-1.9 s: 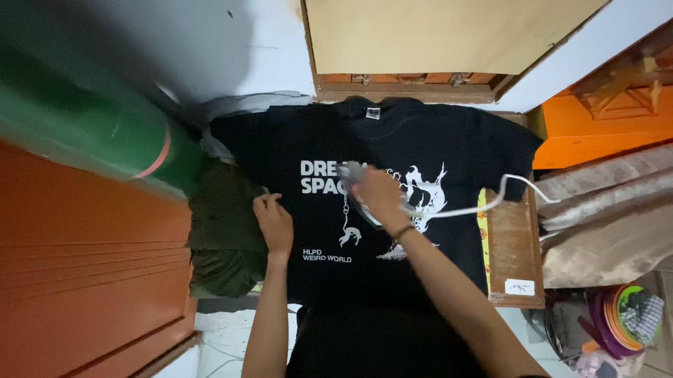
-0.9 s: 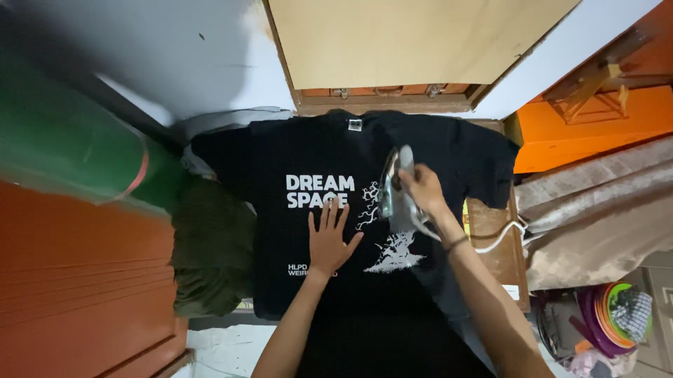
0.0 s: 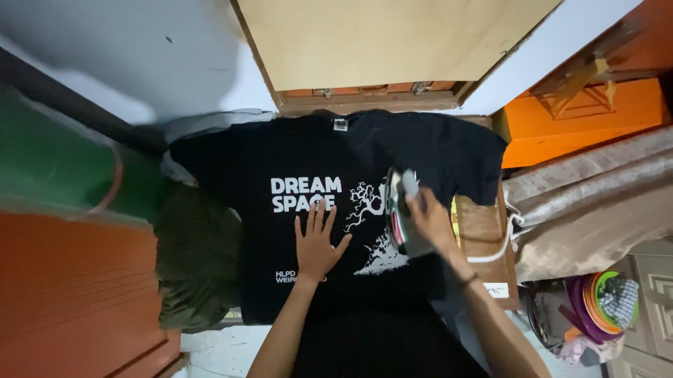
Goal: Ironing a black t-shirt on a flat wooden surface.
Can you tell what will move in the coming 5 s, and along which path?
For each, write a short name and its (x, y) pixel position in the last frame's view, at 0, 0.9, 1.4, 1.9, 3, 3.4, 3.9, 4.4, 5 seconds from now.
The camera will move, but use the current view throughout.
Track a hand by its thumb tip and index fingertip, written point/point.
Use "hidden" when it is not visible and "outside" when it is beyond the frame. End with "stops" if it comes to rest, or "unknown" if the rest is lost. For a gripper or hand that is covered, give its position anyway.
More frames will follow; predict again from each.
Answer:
grey corded clothes iron: (407, 214) (396, 189) (392, 181) (395, 180) (397, 169) (415, 177) (391, 198) (343, 193) (288, 182)
left hand: (348, 235)/(333, 207) (349, 235)/(334, 207) (349, 234)/(334, 207) (350, 234)/(334, 206) (349, 236)/(332, 209) (349, 235)/(333, 207) (348, 235)/(333, 207) (309, 224)/(298, 210) (269, 231)/(264, 212)
right hand: (410, 197)/(418, 192) (396, 166)/(406, 166) (392, 174)/(405, 137) (399, 173)/(404, 135) (391, 154)/(403, 122) (412, 155)/(435, 129) (380, 178)/(396, 167) (322, 181)/(335, 170) (266, 152)/(285, 158)

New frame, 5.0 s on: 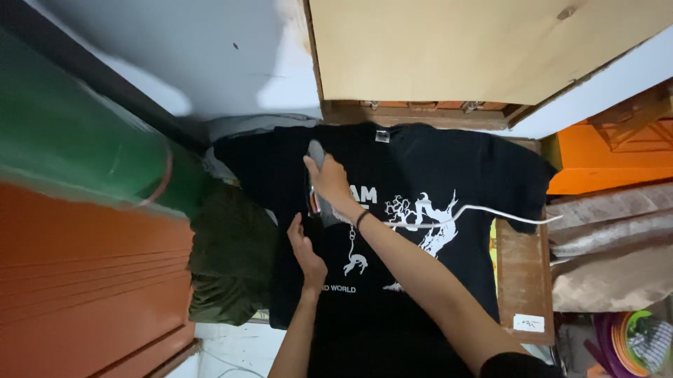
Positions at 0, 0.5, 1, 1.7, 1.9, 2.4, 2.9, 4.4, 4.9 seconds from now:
grey corded clothes iron: (324, 187) (408, 212) (389, 216) (385, 243) (441, 238) (438, 202) (455, 183) (447, 197) (422, 181)
left hand: (303, 235)/(298, 215) (322, 225)/(311, 210) (306, 187)/(305, 188) (323, 190)/(308, 184) (344, 204)/(310, 185) (343, 210)/(308, 189) (342, 211)/(309, 189) (384, 218)/(366, 191) (380, 214)/(366, 190)
right hand: (306, 156)/(322, 163) (400, 193)/(418, 191) (382, 218)/(377, 205) (376, 236)/(384, 227) (433, 219)/(449, 223) (433, 175)/(448, 178) (457, 149)/(473, 157) (440, 175)/(453, 174) (414, 147)/(434, 157)

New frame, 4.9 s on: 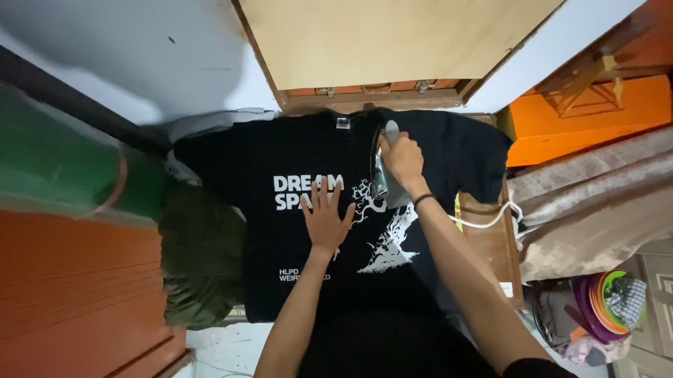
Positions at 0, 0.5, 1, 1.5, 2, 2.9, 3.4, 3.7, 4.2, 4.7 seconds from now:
grey corded clothes iron: (390, 167) (415, 178) (403, 175) (413, 171) (424, 212) (406, 169) (412, 204) (396, 173) (419, 190) (422, 200)
left hand: (352, 204)/(336, 181) (351, 204)/(337, 181) (351, 203)/(337, 180) (352, 203)/(338, 180) (352, 203)/(336, 180) (352, 205)/(338, 182) (352, 206)/(336, 183) (352, 205)/(336, 183) (354, 204)/(337, 180) (382, 207)/(375, 172)
right hand: (380, 135)/(400, 142) (409, 145)/(428, 153) (393, 145)/(413, 152) (407, 141)/(427, 147) (421, 183)/(442, 191) (396, 141)/(416, 142) (407, 175)/(429, 182) (386, 152)/(404, 151) (413, 161)/(434, 168) (419, 170)/(438, 178)

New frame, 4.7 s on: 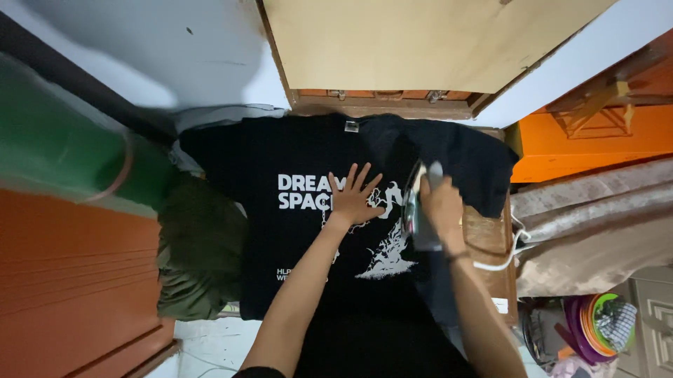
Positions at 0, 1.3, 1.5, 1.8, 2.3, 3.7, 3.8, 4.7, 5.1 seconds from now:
grey corded clothes iron: (424, 208) (316, 190) (299, 173) (302, 186) (361, 209) (507, 260) stops
black printed t-shirt: (348, 220) (348, 220) (348, 220) (348, 220) (348, 220) (354, 223) (355, 222) (357, 205) (356, 206)
left hand: (384, 212)/(379, 176) (277, 193)/(269, 176) (271, 196)/(262, 177) (265, 196)/(259, 177) (296, 188)/(279, 171) (266, 199)/(247, 189) (264, 200)/(251, 192) (318, 187)/(307, 178) (340, 231)/(333, 211)
right hand: (423, 178)/(441, 186) (299, 168)/(313, 170) (285, 147)/(293, 153) (287, 155)/(302, 158) (351, 186)/(362, 189) (448, 203)/(459, 203) (448, 203)/(457, 204) (415, 190)/(423, 190) (377, 292)/(371, 271)

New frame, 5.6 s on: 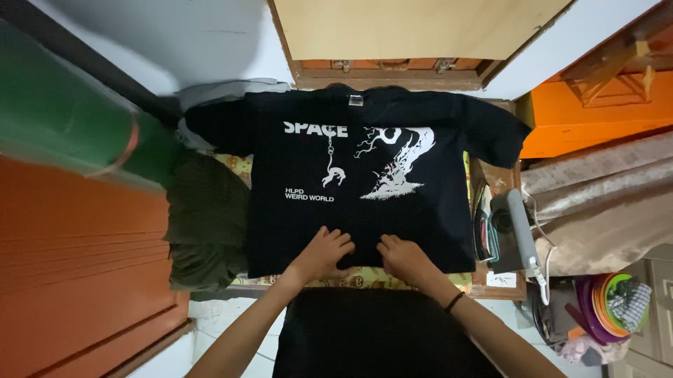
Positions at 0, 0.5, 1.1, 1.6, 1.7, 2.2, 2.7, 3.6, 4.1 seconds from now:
grey corded clothes iron: (507, 233) (507, 233) (507, 233) (507, 233) (507, 233) (512, 225) (404, 202) (448, 194) (442, 195)
left hand: (349, 272)/(350, 248) (348, 254)/(348, 242) (351, 234)/(344, 199) (330, 216)/(301, 188) (329, 215)/(302, 188) (344, 211)/(321, 183) (376, 189)/(370, 165) stops
right hand: (386, 260)/(383, 250) (387, 265)/(384, 248) (378, 231)/(385, 198) (412, 214)/(438, 186) (424, 208)/(447, 183) (514, 207)/(521, 203) (396, 172)/(409, 184) (450, 164)/(459, 180) (436, 165)/(446, 182)

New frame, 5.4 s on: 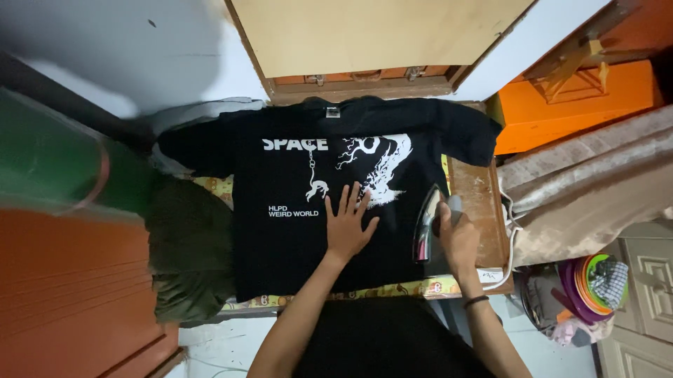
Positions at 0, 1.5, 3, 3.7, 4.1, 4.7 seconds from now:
grey corded clothes iron: (437, 231) (386, 210) (387, 212) (352, 206) (338, 207) (323, 201)
left hand: (376, 218)/(368, 191) (338, 193)/(334, 170) (326, 212)/(316, 191) (334, 232)/(326, 235) (338, 242)/(330, 244) (340, 244)/(331, 248)
right hand: (440, 206)/(451, 221) (372, 213)/(385, 204) (380, 217)/(380, 200) (342, 212)/(344, 194) (329, 216)/(330, 197) (308, 198)/(321, 186)

